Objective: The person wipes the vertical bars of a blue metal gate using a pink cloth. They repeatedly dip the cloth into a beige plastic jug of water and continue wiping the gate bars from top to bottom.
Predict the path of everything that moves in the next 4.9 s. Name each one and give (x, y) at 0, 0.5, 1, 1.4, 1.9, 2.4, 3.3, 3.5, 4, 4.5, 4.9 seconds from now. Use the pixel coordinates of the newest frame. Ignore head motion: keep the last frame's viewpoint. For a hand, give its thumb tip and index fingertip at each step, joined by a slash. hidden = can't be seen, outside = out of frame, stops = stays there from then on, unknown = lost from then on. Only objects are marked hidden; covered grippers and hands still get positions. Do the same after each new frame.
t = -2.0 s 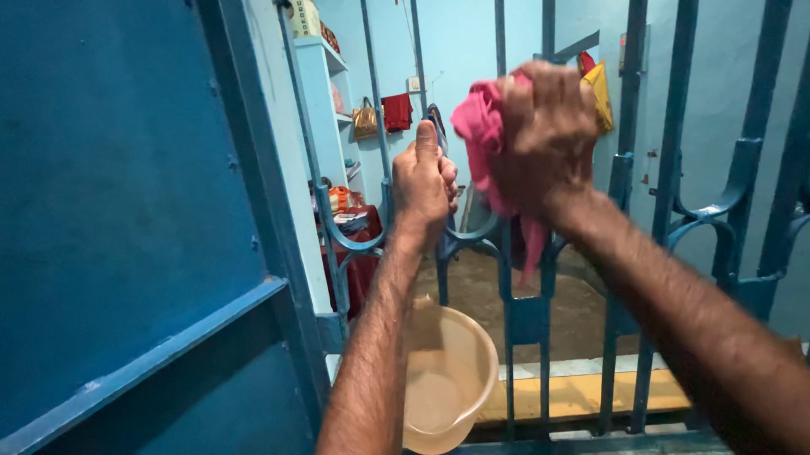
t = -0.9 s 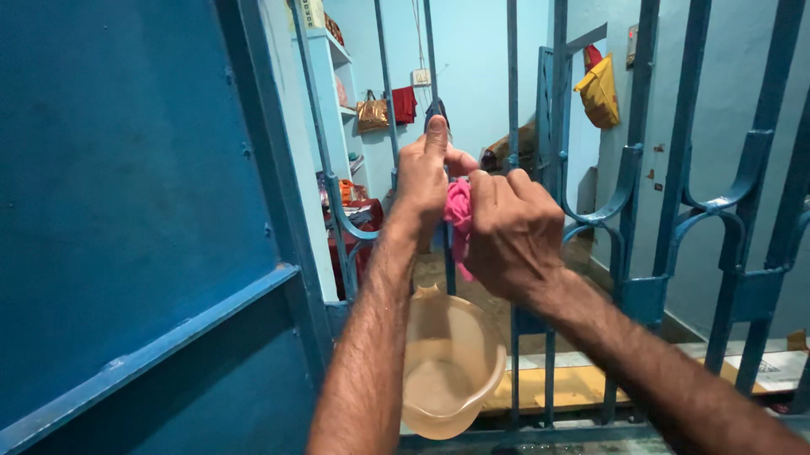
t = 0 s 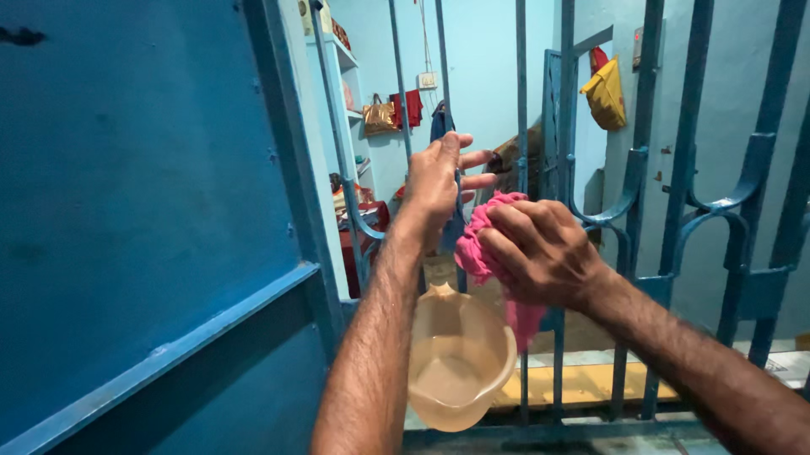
pink cloth: (491, 246) (488, 245) (472, 158) (468, 207) (409, 133) (407, 148) (361, 52) (361, 102) (369, 128) (361, 96) (375, 158)
left hand: (448, 132)/(469, 140) (454, 165)/(442, 177) (422, 66)/(366, 40) (418, 104)/(410, 134) (410, 117)/(428, 132) (385, 120)/(421, 148) (357, 129)/(418, 149) (343, 122)/(417, 140) (333, 145)/(389, 127) (327, 125)/(423, 149) (337, 127)/(409, 131)
right hand: (481, 258)/(483, 230) (477, 224)/(478, 201) (478, 132)/(484, 115) (465, 203)/(489, 175) (410, 125)/(410, 104) (406, 139)/(419, 125) (370, 58)/(369, 34) (368, 108)/(375, 80) (376, 146)/(380, 113) (367, 91)/(375, 77) (378, 167)/(385, 155)

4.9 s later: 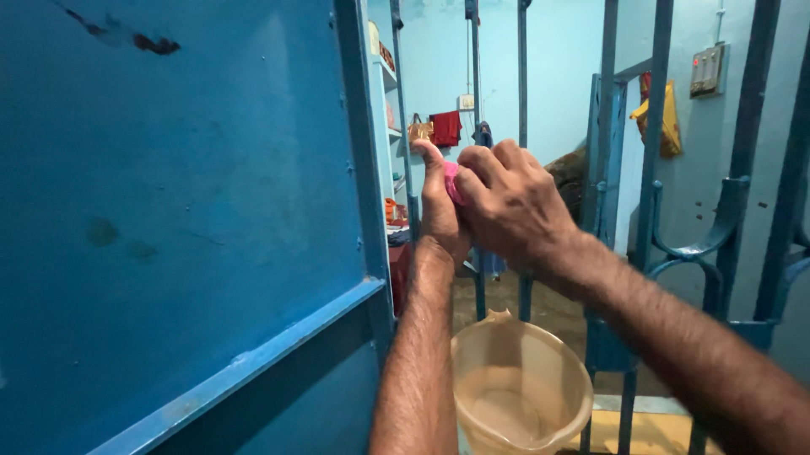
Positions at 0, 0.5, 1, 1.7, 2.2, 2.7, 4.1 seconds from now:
pink cloth: (453, 182) (434, 55) (447, 173) (461, 101) (446, 172) (468, 118) (465, 122)
left hand: (413, 149)/(482, 156) (410, 149)/(498, 172) (404, 164)/(469, 172) (402, 151)/(492, 180) (401, 153)/(480, 153) (404, 149)/(492, 183) (397, 151)/(482, 160)
right hand: (455, 191)/(464, 179) (445, 53)/(457, 40) (449, 181)/(469, 173) (441, 78)/(458, 63) (446, 179)/(468, 172) (437, 90)/(460, 76) (440, 95)/(469, 88)

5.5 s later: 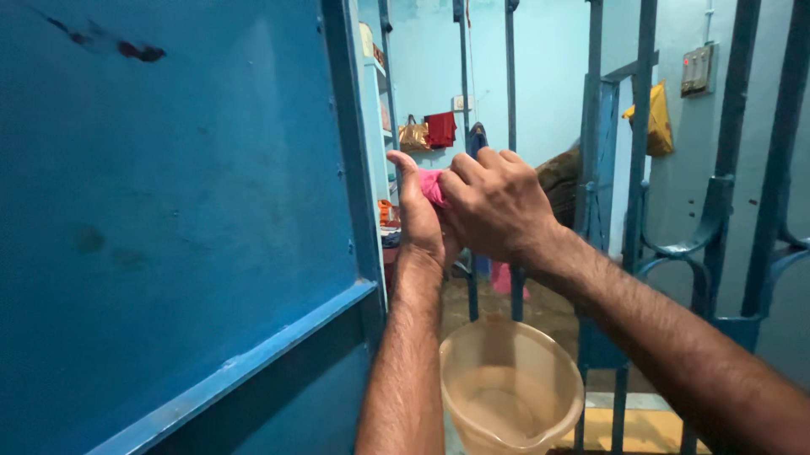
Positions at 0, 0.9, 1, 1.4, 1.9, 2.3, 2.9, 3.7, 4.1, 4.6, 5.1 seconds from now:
pink cloth: (434, 188) (437, 135) (436, 164) (445, 191) (464, 141) (455, 200) (476, 174) (468, 215) (469, 217) (494, 194) (483, 123)
left hand: (387, 159)/(442, 177) (380, 157)/(468, 161) (375, 149)/(455, 166) (383, 145)/(447, 162) (384, 150)/(468, 157) (385, 162)/(457, 161) (391, 151)/(477, 155) (391, 149)/(463, 157) (416, 159)/(451, 164) (518, 208)/(467, 131) (476, 143)/(444, 125)
right hand: (445, 198)/(463, 193) (421, 121)/(454, 114) (426, 163)/(460, 161) (439, 194)/(467, 178) (427, 112)/(450, 94) (435, 181)/(458, 173) (435, 140)/(456, 115) (446, 191)/(459, 181) (468, 234)/(443, 170) (478, 143)/(469, 146) (575, 112)/(604, 64)

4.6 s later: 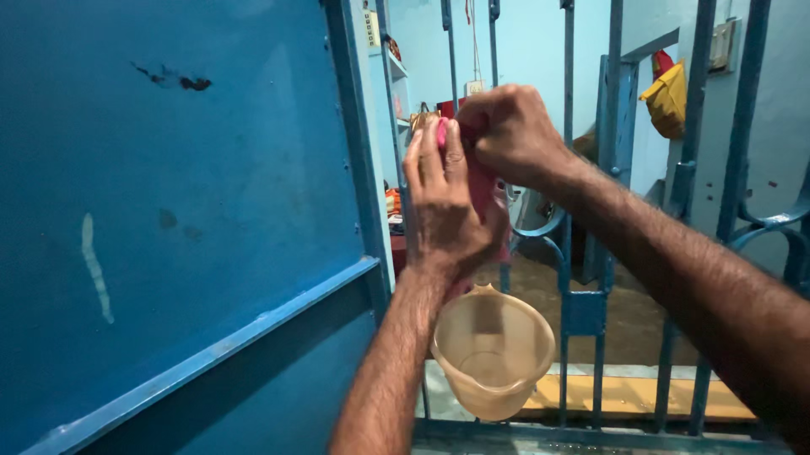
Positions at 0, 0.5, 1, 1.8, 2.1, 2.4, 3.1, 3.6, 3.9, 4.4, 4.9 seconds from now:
pink cloth: (476, 177) (468, 115) (461, 165) (447, 220) (451, 221) (467, 211) (488, 203) (469, 235) (433, 251) (426, 231) (472, 220)
left hand: (496, 189)/(448, 124) (463, 133)/(433, 118) (471, 176)/(453, 154) (455, 244)/(469, 219) (431, 237)/(427, 231) (429, 198)/(430, 190) (474, 223)/(439, 168) (451, 261)/(445, 201) (420, 240)/(419, 231) (435, 224)/(433, 220) (459, 215)/(452, 194)
right hand: (464, 133)/(457, 135) (553, 103)/(576, 59) (568, 146)/(574, 89) (564, 144)/(590, 96) stops

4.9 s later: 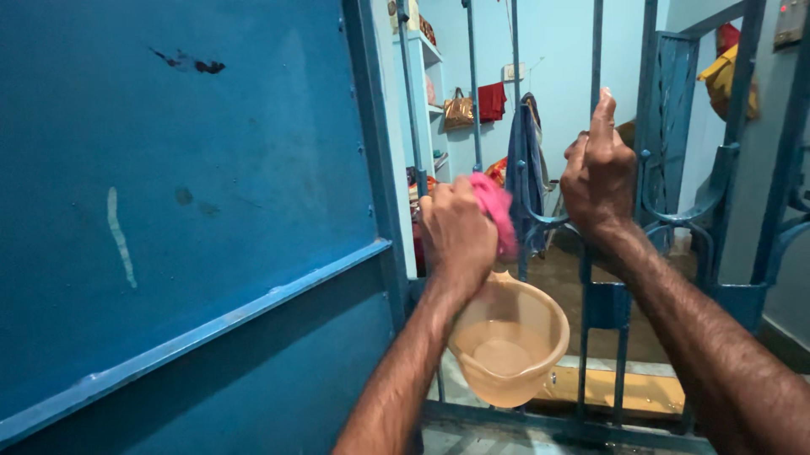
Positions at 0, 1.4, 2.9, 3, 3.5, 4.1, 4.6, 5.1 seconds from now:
pink cloth: (489, 210) (442, 204) (502, 172) (496, 163) (495, 66) (498, 109) (496, 120) (504, 47)
left hand: (475, 205)/(469, 183) (444, 196)/(448, 189) (528, 189)/(500, 137) (504, 157)/(478, 110) (484, 63)/(461, 38) (485, 105)/(473, 106) (483, 121)/(465, 113) (487, 15)/(467, 8)

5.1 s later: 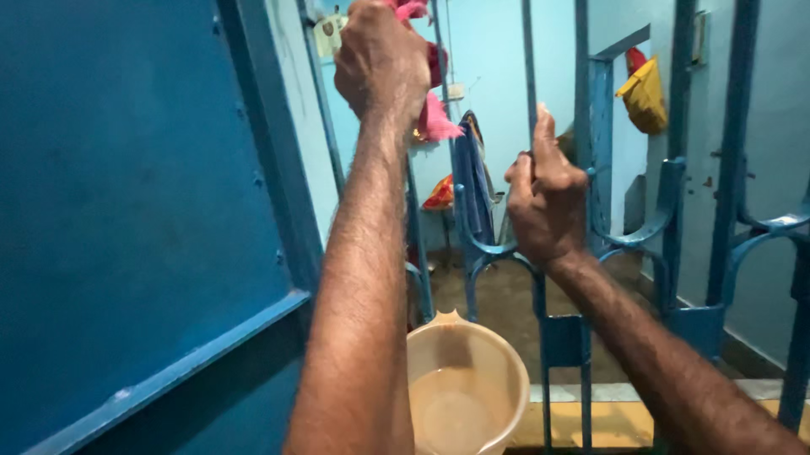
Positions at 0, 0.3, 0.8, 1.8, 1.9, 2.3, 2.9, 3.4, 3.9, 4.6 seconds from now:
pink cloth: (425, 63) (422, 108) (428, 168) (430, 158) (430, 164) (427, 151) (425, 96) (433, 171) (426, 121) (427, 163)
left hand: (402, 28)/(379, 21) (397, 101)/(391, 100) (412, 161)/(397, 161) (409, 155)/(399, 155) (409, 163)/(397, 164) (410, 139)/(392, 142) (395, 52)/(382, 56) (405, 162)/(398, 164) (401, 79)/(383, 88) (405, 160)/(401, 165)

